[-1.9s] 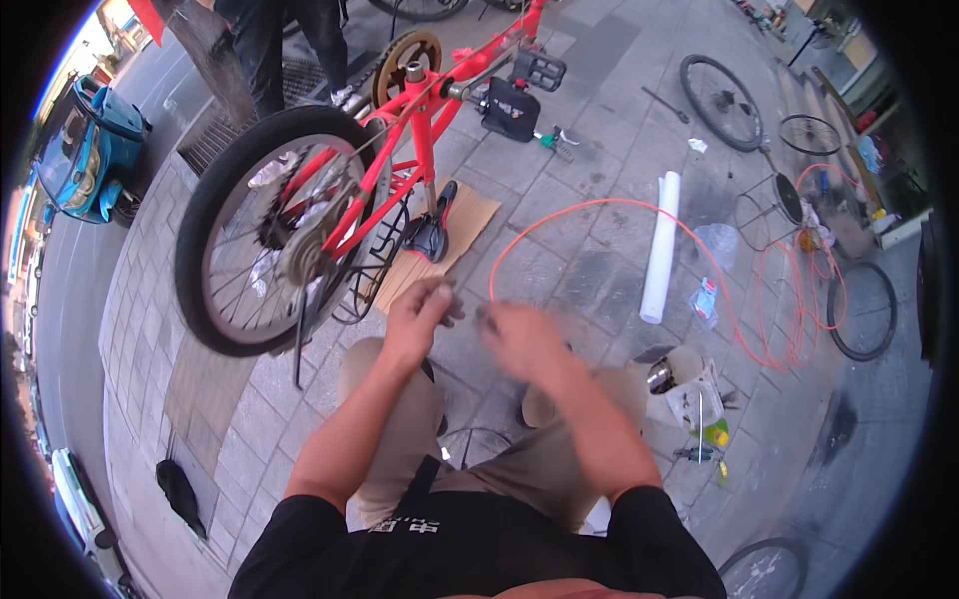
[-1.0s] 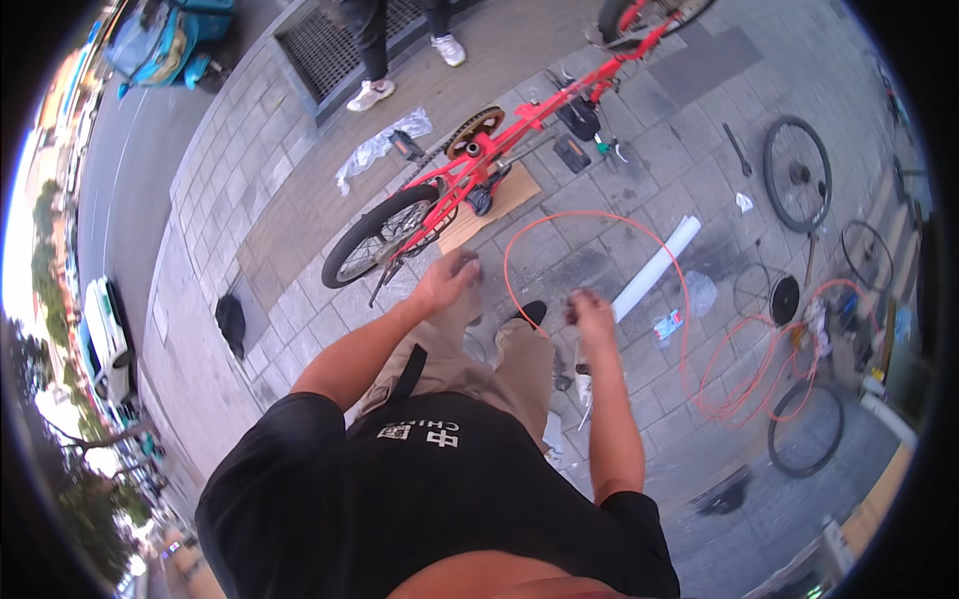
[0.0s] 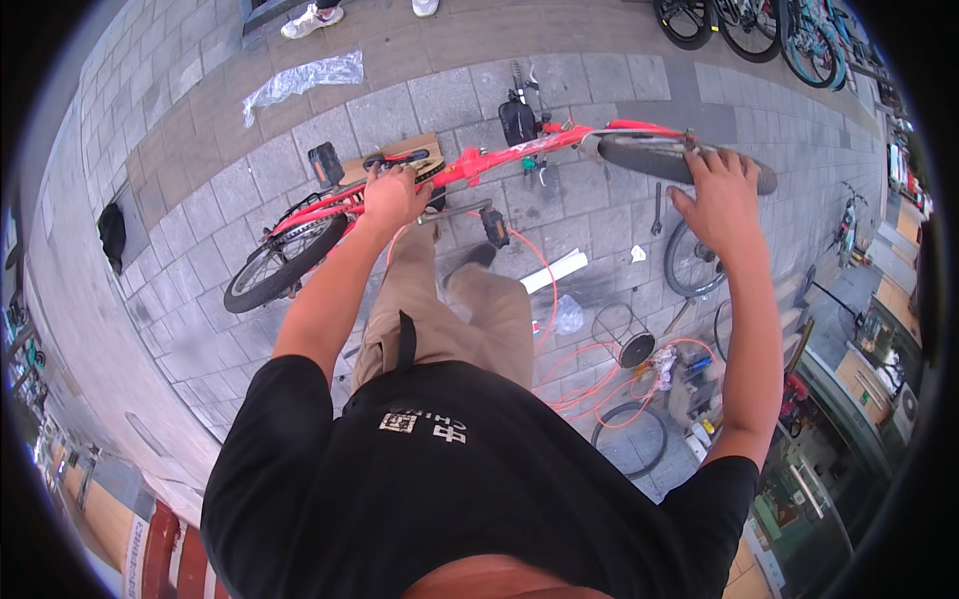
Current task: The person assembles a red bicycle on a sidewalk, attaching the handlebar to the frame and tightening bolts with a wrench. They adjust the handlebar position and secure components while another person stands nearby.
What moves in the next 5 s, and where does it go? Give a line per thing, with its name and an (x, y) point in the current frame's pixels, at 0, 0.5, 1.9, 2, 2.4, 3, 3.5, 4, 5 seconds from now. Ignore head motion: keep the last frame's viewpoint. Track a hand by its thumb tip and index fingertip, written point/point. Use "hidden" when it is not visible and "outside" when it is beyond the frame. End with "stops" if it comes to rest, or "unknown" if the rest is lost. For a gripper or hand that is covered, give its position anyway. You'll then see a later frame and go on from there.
red folding bicycle: (482, 162) (474, 216) (495, 307) (497, 305) (492, 267) (467, 127) (456, 138) (477, 127) (486, 125)
left hand: (424, 186)/(408, 177) (414, 263)/(400, 250) (394, 215)/(393, 220) (390, 216)/(388, 221) (367, 162)/(352, 172) (318, 134)/(325, 143) (332, 163)/(341, 166) (344, 152)/(349, 159) (613, 15)/outside
right hand: (683, 188)/(695, 152) (584, 137)/(600, 128) (563, 183)/(575, 183) (564, 184)/(576, 182) (585, 153)/(602, 146) (618, 113)/(622, 99) (605, 134)/(611, 131) (745, 207)/(724, 200) (588, 228)/(597, 229)

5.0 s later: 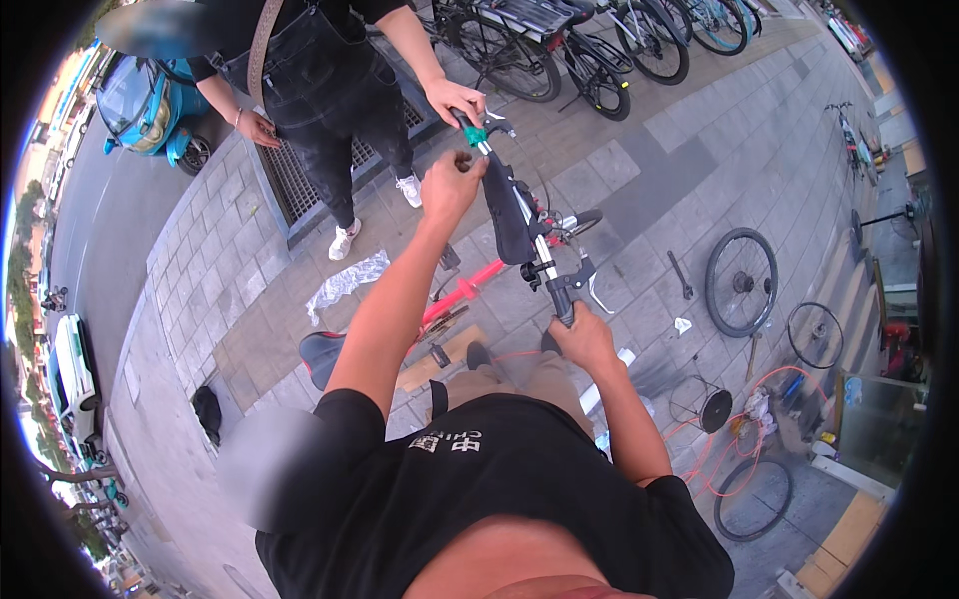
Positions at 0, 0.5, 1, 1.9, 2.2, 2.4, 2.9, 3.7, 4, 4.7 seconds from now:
left hand: (486, 162)/(466, 164) (486, 140)/(471, 141) (484, 139)/(462, 137) (483, 138)/(465, 137) (472, 139)/(461, 143) (474, 145)/(465, 149) (469, 148)/(474, 162) (493, 153)/(485, 153) (494, 141)/(491, 150) (492, 148)/(489, 152)
right hand: (555, 321)/(571, 319) (555, 331)/(573, 328) (542, 331)/(563, 328) (547, 333)/(566, 331) (551, 328)/(567, 326) (548, 329)/(564, 329) (547, 335)/(570, 335) (556, 337)/(572, 334) (572, 334)/(587, 320) (588, 324)/(595, 292)

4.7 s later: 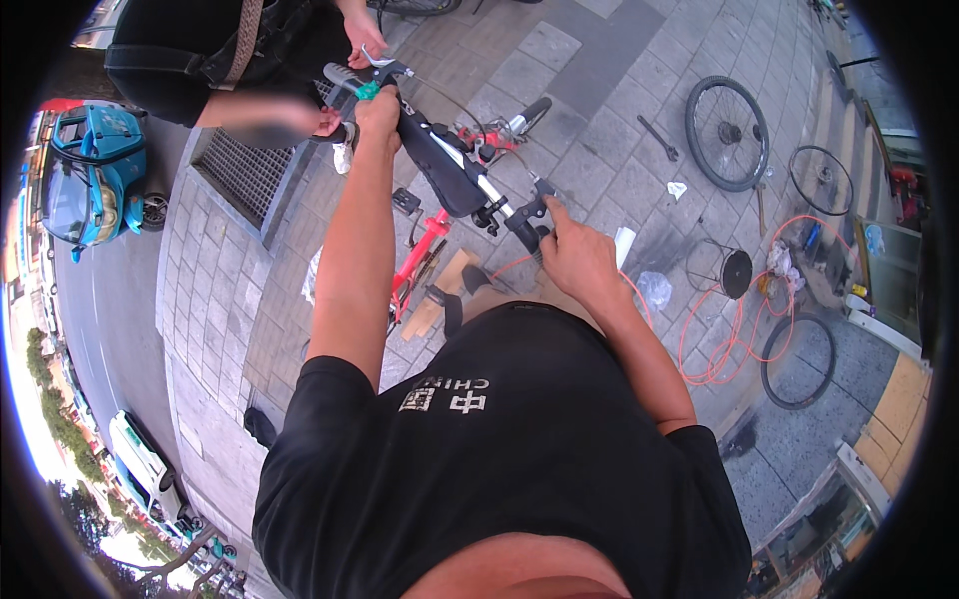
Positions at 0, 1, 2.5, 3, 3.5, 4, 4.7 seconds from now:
green ribbon: (367, 91) (371, 89) (387, 91) (399, 91) (383, 94) (383, 101) (404, 109)
left hand: (395, 86)/(395, 90) (381, 93)/(394, 91) (446, 104)/(440, 101) (384, 97)/(386, 107) (405, 85)/(413, 91) (383, 104)/(399, 112) (404, 134)/(407, 134)
right hand: (554, 239)/(554, 200) (524, 252)/(544, 244) (525, 254)/(541, 246) (534, 255)/(549, 248) (534, 254)/(544, 246) (542, 252)/(553, 243) (571, 240)/(582, 231)

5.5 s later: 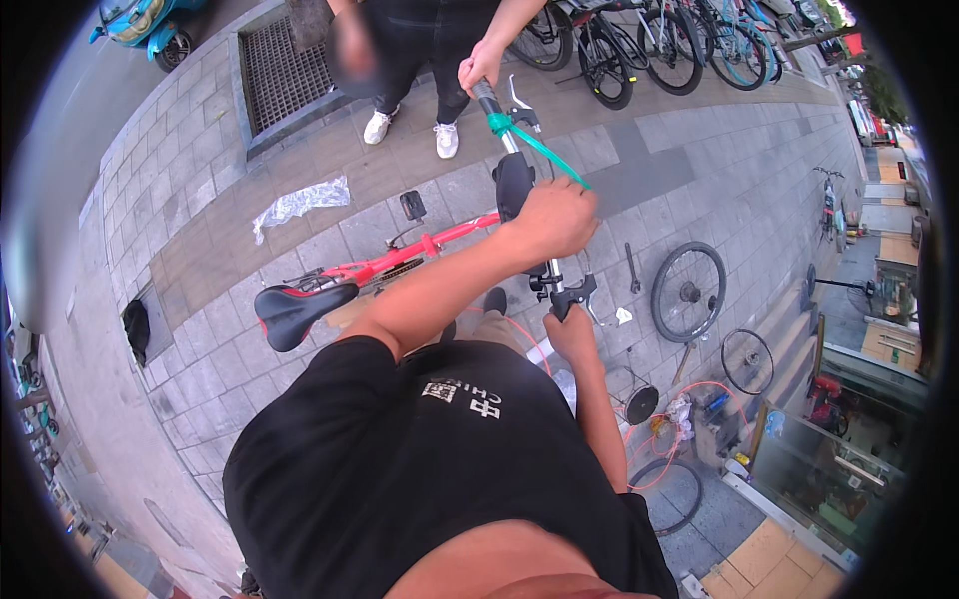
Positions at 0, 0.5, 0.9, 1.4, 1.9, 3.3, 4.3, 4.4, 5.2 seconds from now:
red folding bicycle: (442, 240) (437, 242) (473, 219) (482, 209) (490, 204) (527, 195) (462, 217) (462, 219) (441, 219)
green ribbon: (532, 144) (570, 157) stops
left hand: (596, 223)/(585, 208) (577, 385)/(606, 357) (518, 285)/(509, 267) (517, 214)/(505, 232) (537, 186)/(533, 213) (601, 197)/(584, 188) (561, 198)/(545, 209) (557, 195)/(543, 211) (418, 264)/(403, 264)
right hand: (551, 317)/(558, 317) (535, 309)/(544, 311) (499, 271)/(509, 271) (502, 287)/(501, 275) (568, 407)/(561, 406) (395, 425)/(387, 416) (370, 452)/(365, 448) (371, 454)/(366, 451) (455, 424)/(450, 419)

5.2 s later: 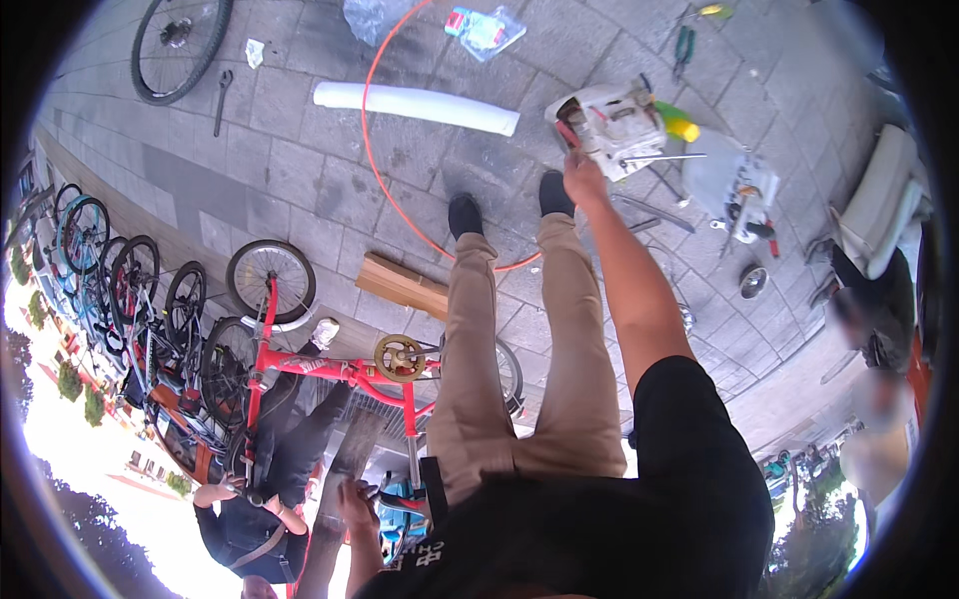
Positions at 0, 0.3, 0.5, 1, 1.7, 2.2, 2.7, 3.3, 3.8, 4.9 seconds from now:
red folding bicycle: (348, 371) (348, 371) (348, 371) (348, 371) (348, 371) (348, 371) (326, 359) (348, 358) (327, 360) (319, 357)
folding hex key set: hidden hidden hidden hidden (423, 239) (185, 409) (175, 429) (207, 449) (226, 458) (233, 452)
left hand: (343, 476)/(352, 480) (385, 477)/(391, 480) (389, 474)/(396, 479) (400, 471)/(406, 477) (410, 476)/(421, 471) (300, 478)/(310, 467) (238, 457)/(265, 468) (261, 448)/(277, 461) (250, 455)/(268, 463) (242, 451)/(257, 457)
right hand: (569, 155)/(569, 156) (572, 129)/(578, 128) (575, 135)/(591, 120) (583, 135)/(593, 133) (455, 266)/(425, 253) (184, 425)/(198, 401) (171, 439)/(174, 419) (209, 457)/(215, 446) (224, 462)/(230, 457) (233, 454)/(235, 451)

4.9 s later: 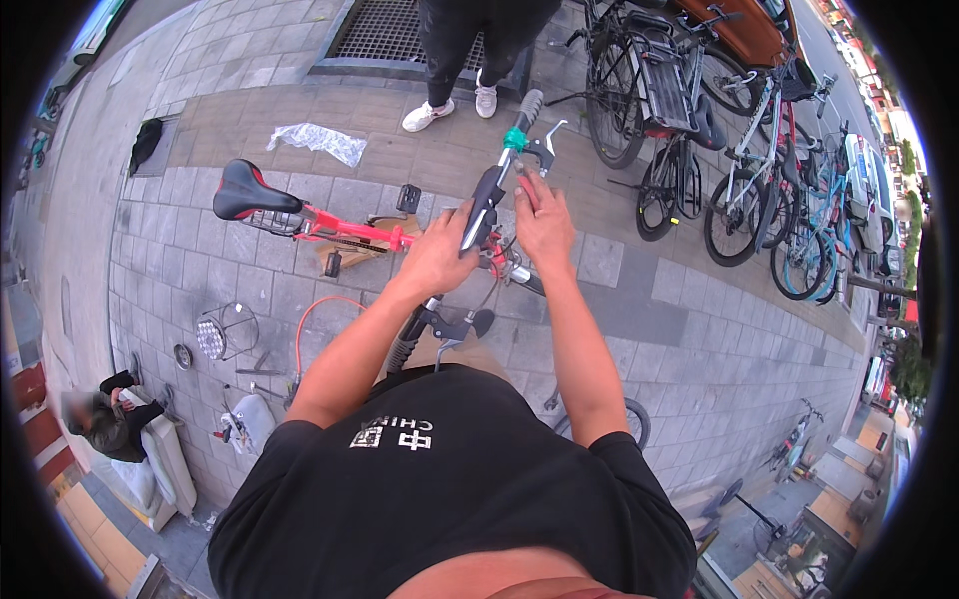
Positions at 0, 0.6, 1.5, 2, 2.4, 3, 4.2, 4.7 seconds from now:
red folding bicycle: (427, 244) (432, 245) (430, 244) (429, 243) (443, 243) (415, 247) (388, 260) (381, 261)
folding hex key set: (529, 183) (551, 185) (543, 189) (589, 207) (580, 194) (575, 206) (572, 200) (594, 136)
left hand: (472, 251)/(468, 201) (478, 251)/(478, 201) (477, 251)/(474, 199) (476, 250)/(477, 199) (469, 232)/(478, 186) (487, 261)/(490, 213) (396, 313)/(384, 301) (385, 346)/(374, 331)
right hand: (522, 191)/(531, 171) (553, 201)/(560, 182) (540, 187)/(544, 174) (582, 194)/(577, 205) (567, 169)/(568, 183) (563, 191)/(550, 190) (558, 200)/(570, 205) (583, 142)/(594, 143)

